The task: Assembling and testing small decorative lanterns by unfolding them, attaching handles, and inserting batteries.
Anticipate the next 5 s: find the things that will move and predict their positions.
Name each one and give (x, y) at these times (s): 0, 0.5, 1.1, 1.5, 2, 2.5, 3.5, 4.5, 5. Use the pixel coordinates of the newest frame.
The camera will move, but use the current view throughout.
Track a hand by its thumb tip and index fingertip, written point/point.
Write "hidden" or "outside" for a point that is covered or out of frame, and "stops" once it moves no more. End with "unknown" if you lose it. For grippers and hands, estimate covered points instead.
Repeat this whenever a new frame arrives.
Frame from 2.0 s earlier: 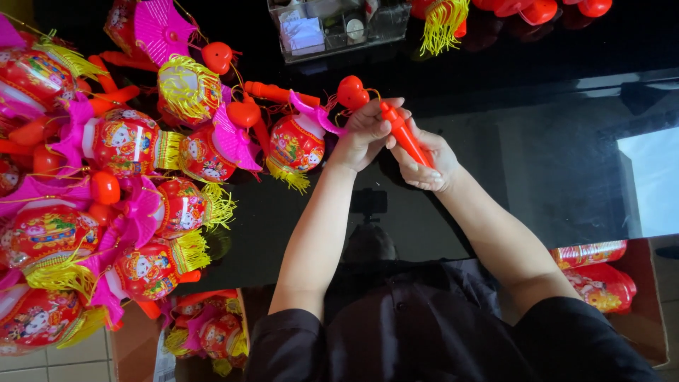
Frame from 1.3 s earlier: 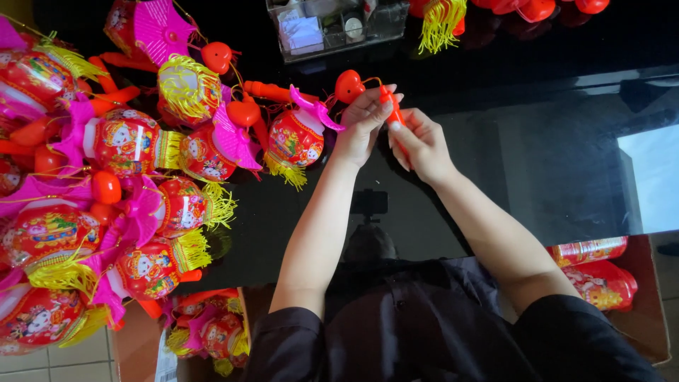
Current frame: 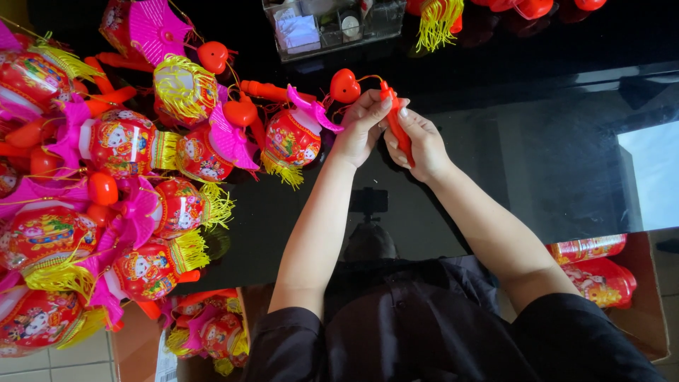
red lantern with pink roof: (293, 137) (293, 137) (293, 137) (293, 137) (293, 137) (337, 117) (369, 130) (360, 114) (360, 116)
red tube lantern handle: (398, 127) (397, 127) (398, 128) (397, 129) (399, 128) (429, 103) (459, 75) (412, 106) (416, 103)
left hand: (394, 98)/(392, 98) (394, 96)/(391, 98) (393, 99)/(389, 100) (395, 98)/(391, 100) (395, 98)/(397, 96) (366, 144)/(351, 120) (366, 143)/(356, 93) (363, 126)/(354, 99) (359, 138)/(355, 97)
right hand: (402, 108)/(386, 124) (401, 107)/(387, 124) (403, 107)/(385, 125) (403, 107)/(385, 126) (400, 109)/(389, 125) (435, 99)/(418, 90) (486, 57)/(442, 54) (429, 93)/(396, 91) (432, 90)/(400, 90)

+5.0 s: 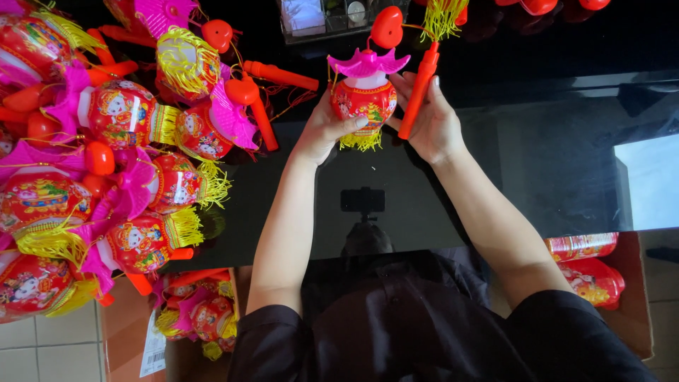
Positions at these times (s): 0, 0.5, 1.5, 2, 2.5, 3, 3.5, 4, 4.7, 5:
red lantern with pink roof: (364, 100) (366, 106) (363, 101) (388, 107) (385, 176) (383, 168) (370, 136) (339, 114) (316, 117) (316, 117)
red tube lantern handle: (419, 91) (429, 91) (430, 86) (426, 90) (438, 153) (442, 174) (406, 142) (419, 120) (416, 121) (408, 113)
left hand: (361, 121)/(359, 82) (364, 126)/(363, 86) (364, 122)/(359, 83) (383, 138)/(360, 85) (364, 161)/(383, 186) (381, 191)/(380, 130) (386, 153)/(367, 130) (386, 140)/(369, 119) (402, 103)/(402, 92) (388, 96)/(390, 89)
right hand: (436, 79)/(404, 78) (441, 89)/(419, 76) (451, 72)/(416, 70) (428, 99)/(422, 94) (436, 193)/(431, 187) (434, 187)/(429, 145) (408, 130)/(402, 127) (422, 100)/(397, 103) (420, 118)/(416, 101) (417, 125)/(417, 130)

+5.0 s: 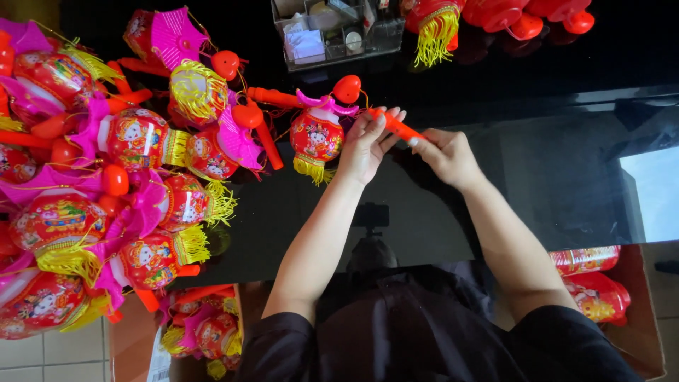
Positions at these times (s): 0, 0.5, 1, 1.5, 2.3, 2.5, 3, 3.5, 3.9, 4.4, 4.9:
red tube lantern handle: (403, 131) (407, 133) (406, 132) (406, 130) (401, 136) (402, 137) (402, 142) (398, 145) (389, 175) (455, 91) (390, 135)
pair of blue batteries: hidden hidden hidden hidden hidden hidden hidden hidden (367, 135) (381, 143) (390, 134)
left hand: (383, 115)/(385, 108) (376, 117)/(379, 111) (376, 115)/(379, 111) (373, 115)/(377, 111) (368, 115)/(374, 111) (369, 116)/(375, 111) (368, 117)/(377, 113) (358, 112)/(370, 110) (354, 110)/(368, 112) (373, 115)/(385, 119) (364, 113)/(377, 113)
right hand: (412, 142)/(412, 147) (417, 142)/(431, 153) (429, 140)/(434, 148) (419, 144)/(431, 139) (405, 152)/(413, 138) (405, 152)/(417, 139) (396, 166)/(412, 142) (397, 157)/(407, 149) (388, 183)/(383, 173) (474, 65)/(461, 75) (373, 148)/(383, 117)

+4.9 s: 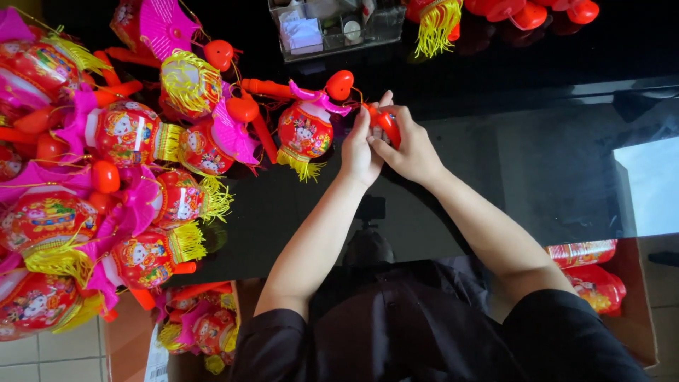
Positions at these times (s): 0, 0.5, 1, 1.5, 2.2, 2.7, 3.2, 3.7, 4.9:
red tube lantern handle: (389, 127) (405, 105) (439, 98) (399, 141) (392, 139) (393, 142) (402, 140) (397, 136) (385, 126)
pair of blue batteries: (389, 128) (398, 119) (407, 110) stops
left hand: (362, 105)/(376, 105) (350, 108)/(365, 104) (358, 105)/(372, 98) (363, 106)/(374, 103) (368, 110)/(374, 108) (369, 111)/(375, 110) stops
right hand: (372, 141)/(382, 110) (401, 115)/(407, 94) (429, 100)/(426, 100) (397, 154)/(395, 142) (393, 152)/(397, 140) (398, 153)/(405, 147) (398, 149)/(415, 143) (395, 148)/(409, 136) (395, 145)/(399, 143)

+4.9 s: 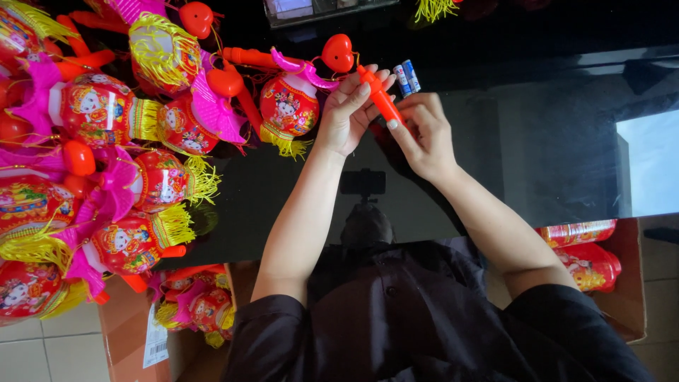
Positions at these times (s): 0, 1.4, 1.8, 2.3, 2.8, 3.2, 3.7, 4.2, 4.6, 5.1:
red lantern with pink roof: (289, 104) (289, 104) (289, 104) (349, 109) (282, 209) (177, 292) (192, 301) (212, 304) stops
red tube lantern handle: (382, 100) (393, 99) (390, 109) (466, 121) (370, 139) (179, 273) (182, 262) (201, 269) stops
red tube lantern handle: (249, 57) (249, 57) (249, 57) hidden hidden hidden hidden hidden (235, 51) (192, 44)
left hand: (366, 89)/(373, 69) (374, 93)/(377, 71) (366, 100)/(375, 72) (357, 160)/(314, 112) (270, 277)/(228, 217) (170, 294)/(158, 293) (186, 304)/(153, 329) (243, 109)/(215, 79) (216, 67)/(200, 50) (214, 64)/(157, 50)
right hand: (392, 121)/(397, 119) (397, 118)/(399, 106) (403, 114)/(382, 127) (443, 136)/(451, 102) (313, 196)/(307, 162) (165, 292)/(167, 278) (192, 299)/(167, 277) (262, 80)/(258, 56) (278, 64)/(268, 39) (260, 54)/(246, 23)

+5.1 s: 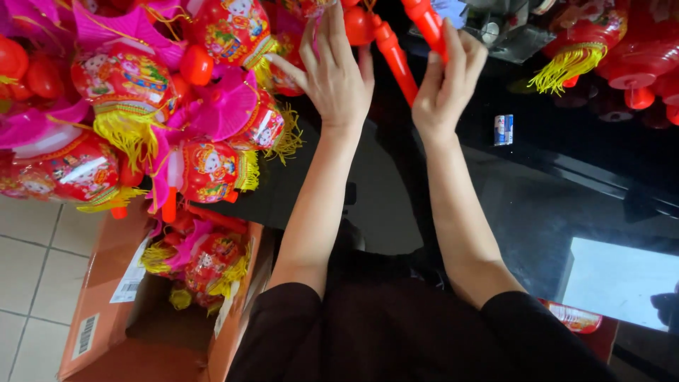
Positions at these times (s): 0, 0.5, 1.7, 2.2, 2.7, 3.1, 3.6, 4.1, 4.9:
red lantern with pink roof: hidden hidden hidden hidden (468, 159) (467, 115) (480, 110) (508, 104) (488, 104)
red tube lantern handle: (428, 23) (451, 31) hidden hidden (547, 117) (495, 120) (502, 122) (525, 124) (504, 139)
slim red handle with heart charm: (397, 62) (363, 84) hidden (401, 116) stops
left hand: (362, 42)/(336, 7) (361, 45)/(337, 20) (362, 58)/(363, 37) (419, 119)/(433, 78) (459, 167)/(469, 135) (462, 124)/(442, 71) (443, 93)/(435, 108) (478, 126)/(468, 94) (474, 138)/(460, 69)
right hand: (437, 55)/(449, 26) (455, 52)/(462, 19) unknown

